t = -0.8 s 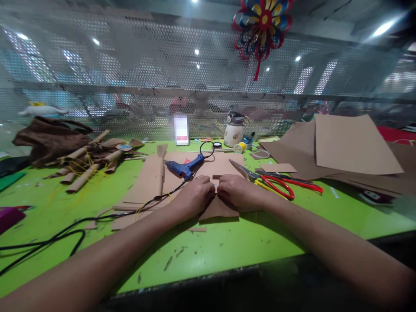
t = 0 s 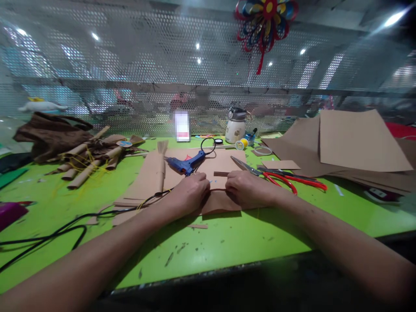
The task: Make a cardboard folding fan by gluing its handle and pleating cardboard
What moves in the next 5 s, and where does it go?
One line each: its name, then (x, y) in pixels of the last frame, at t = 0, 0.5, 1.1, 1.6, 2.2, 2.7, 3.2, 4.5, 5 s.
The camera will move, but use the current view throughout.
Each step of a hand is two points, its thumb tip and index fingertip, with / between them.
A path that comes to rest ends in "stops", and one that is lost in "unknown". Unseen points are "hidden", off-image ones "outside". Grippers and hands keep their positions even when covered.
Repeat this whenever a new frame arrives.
small brown cardboard sheet for pleating: (220, 202) (220, 203) (221, 203) (210, 208) (217, 207) (221, 207) (220, 213) (225, 210) (228, 209)
left hand: (207, 189)/(205, 194) (205, 191)/(203, 196) (202, 190)/(205, 194) (214, 181)/(201, 197) (218, 187)/(212, 197) (216, 187)/(216, 195) (217, 188)/(215, 197) (223, 192)/(209, 205) (222, 195)/(211, 207)
right hand: (230, 190)/(232, 196) (234, 192)/(233, 196) (234, 191)/(234, 195) (226, 197)/(227, 196) (223, 191)/(218, 190) (221, 183)/(224, 193) (218, 187)/(220, 190) (219, 189)/(224, 189) (222, 186)/(227, 187)

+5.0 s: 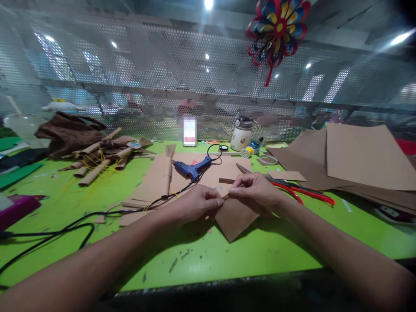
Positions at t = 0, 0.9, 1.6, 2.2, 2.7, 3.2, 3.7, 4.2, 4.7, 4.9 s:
small brown cardboard sheet for pleating: (235, 217) (236, 205) (229, 204) (227, 192) stops
left hand: (230, 202)/(217, 213) (227, 202)/(219, 210) (222, 193)/(217, 199) (214, 184)/(220, 184) (221, 202)/(224, 205) (223, 202)/(221, 205) (216, 198)/(214, 202) (216, 201)/(217, 203) (218, 204)/(216, 204) (221, 206)/(222, 205)
right hand: (230, 193)/(234, 194) (246, 167)/(245, 177) (237, 182)/(235, 189) (242, 184)/(237, 189) (232, 204)/(230, 208) (228, 202)/(229, 207) (234, 202)/(236, 207) (237, 202)/(236, 205) (236, 203)/(233, 202) (237, 201)/(228, 203)

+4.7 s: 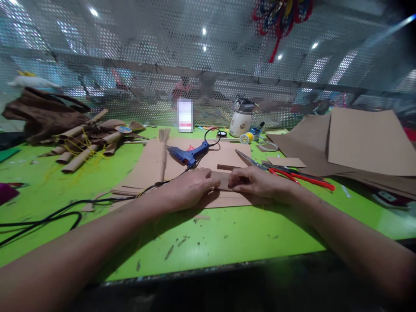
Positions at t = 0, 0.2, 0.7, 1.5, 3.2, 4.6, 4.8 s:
small brown cardboard sheet for pleating: (223, 181) (223, 180) (223, 182) (225, 182) (222, 182) (216, 200) (220, 206)
left hand: (216, 191)/(214, 191) (219, 193)/(220, 192) (216, 193)/(216, 195) (216, 194)/(220, 196) (203, 188)/(202, 196) (208, 179)/(203, 188) (216, 185)/(211, 189)
right hand: (235, 189)/(231, 189) (236, 188)/(226, 190) (234, 193)/(224, 195) (237, 193)/(225, 194) (245, 195)/(243, 200) (229, 185)/(230, 191) (227, 187)/(229, 193)

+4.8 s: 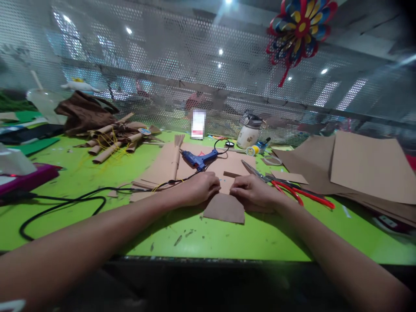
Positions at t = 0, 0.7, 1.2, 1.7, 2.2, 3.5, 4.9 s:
small brown cardboard sheet for pleating: (224, 208) (224, 202) (224, 201) (223, 202) (223, 200) (222, 198) (227, 200)
left hand: (222, 189)/(217, 192) (221, 184)/(218, 189) (223, 188)/(221, 191) (223, 187)/(223, 191) (222, 187)/(222, 190) (213, 185)/(212, 189) (214, 203)/(212, 200)
right hand: (232, 191)/(233, 197) (235, 192)/(238, 195) (232, 190)/(234, 193) (230, 191)/(227, 194) (227, 189)/(225, 192) (236, 193)/(234, 196) (240, 197)/(236, 199)

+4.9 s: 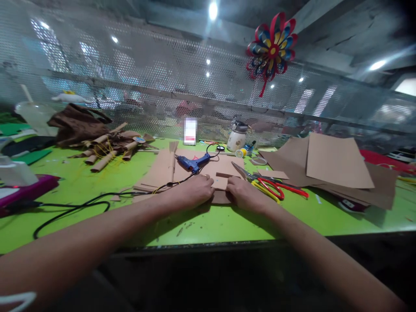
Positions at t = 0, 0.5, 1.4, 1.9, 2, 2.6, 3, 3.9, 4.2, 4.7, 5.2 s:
left hand: (209, 201)/(207, 198) (216, 178)/(210, 186) (214, 188)/(211, 190) (215, 187)/(213, 193) (217, 186)/(214, 191) (216, 186)/(216, 192) (215, 187)/(212, 193) (212, 185)/(212, 188) (213, 184)/(213, 186) (218, 185)/(213, 189) (218, 184)/(212, 190)
right hand: (231, 194)/(229, 196) (231, 194)/(226, 196) (220, 189)/(219, 189) (220, 189)/(220, 191) (220, 189)/(220, 191) (220, 187)/(218, 189) (224, 188)/(222, 190) (226, 184)/(226, 189) (226, 183)/(231, 189) (228, 181)/(231, 183) (230, 180)/(232, 182)

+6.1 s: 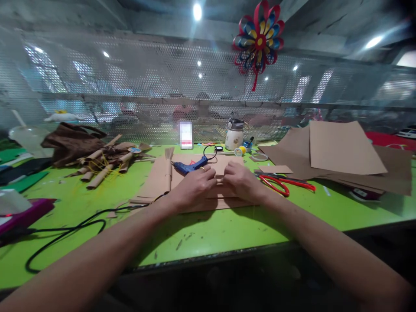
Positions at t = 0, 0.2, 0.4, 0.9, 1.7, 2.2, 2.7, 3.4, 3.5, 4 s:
left hand: (217, 186)/(215, 188) (215, 193)/(215, 196) (215, 192)/(217, 196) (218, 193)/(218, 196) (214, 192)/(211, 195) (213, 191)/(210, 195) (212, 193)/(216, 199) (209, 197)/(209, 202) (207, 197)/(208, 202) (203, 197)/(206, 203)
right hand: (223, 181)/(223, 186) (224, 193)/(225, 196) (225, 193)/(224, 197) (222, 195)/(222, 197) (227, 192)/(228, 195) (225, 192)/(217, 193) (225, 193)/(218, 196) (227, 193)/(221, 195) (227, 194)/(221, 196) (230, 196)/(222, 198)

